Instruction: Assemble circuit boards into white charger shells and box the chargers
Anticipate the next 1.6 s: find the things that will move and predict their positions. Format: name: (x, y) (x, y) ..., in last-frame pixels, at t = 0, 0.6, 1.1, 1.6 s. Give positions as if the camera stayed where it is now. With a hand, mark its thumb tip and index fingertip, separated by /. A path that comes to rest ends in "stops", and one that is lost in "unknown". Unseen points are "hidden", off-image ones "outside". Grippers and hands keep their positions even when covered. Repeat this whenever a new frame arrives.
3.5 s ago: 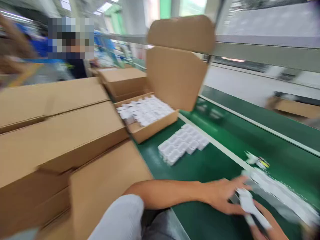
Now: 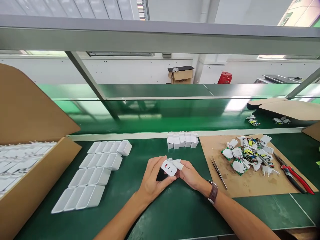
white charger with plug cap: (170, 167) (166, 169) (167, 170) (163, 159)
left hand: (173, 175)/(167, 158) (170, 175)/(171, 170) (173, 175)/(169, 173) (163, 165)/(164, 160)
right hand: (173, 162)/(166, 166) (168, 179)/(169, 154) stops

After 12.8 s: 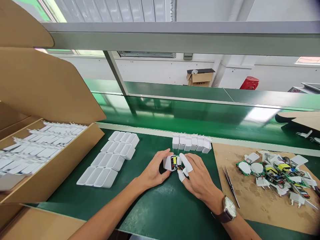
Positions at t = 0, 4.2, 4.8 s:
white charger shell: (168, 163) (168, 157) (170, 165)

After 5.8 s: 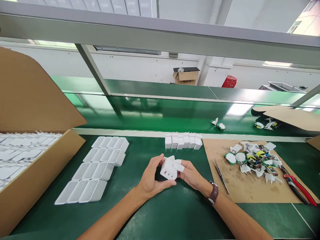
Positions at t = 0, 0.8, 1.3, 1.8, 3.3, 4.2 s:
white charger shell: (169, 170) (172, 165) (171, 167) (162, 154) (162, 142) (162, 142)
circuit board with white plug cap: (219, 125) (219, 125) (219, 125) (219, 125) (230, 108) (173, 180)
left hand: (174, 182)/(163, 155) (168, 171)/(167, 161) (171, 172)/(173, 168) (164, 160)/(161, 156) (203, 112)/(199, 102) (119, 161)/(117, 156)
right hand: (173, 164)/(167, 167) (171, 173)/(173, 155) (168, 178)/(168, 154) (168, 177)/(170, 153) (167, 175)/(168, 161) (171, 179)/(166, 163)

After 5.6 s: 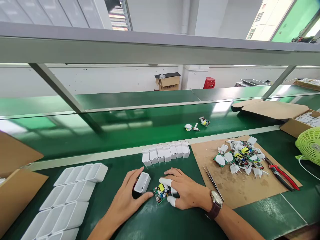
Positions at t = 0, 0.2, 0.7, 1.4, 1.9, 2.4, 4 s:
circuit board with white plug cap: (162, 192) (161, 192) (155, 186) (156, 185) (156, 184) (156, 184) hidden
white charger shell: (142, 183) (145, 183) (147, 186) (148, 187) (148, 186) (148, 187) (152, 190)
left hand: (149, 190)/(144, 168) (149, 193)/(147, 172) (150, 190)/(150, 173) (150, 190)/(153, 174) (151, 191)/(152, 175) (151, 191)/(153, 174) (133, 191)/(138, 174)
right hand: (170, 199)/(159, 182) (170, 195)/(159, 181) (169, 193)/(156, 182) (169, 194)/(156, 178) (169, 192)/(157, 175) (168, 190)/(158, 173) (162, 198)/(153, 188)

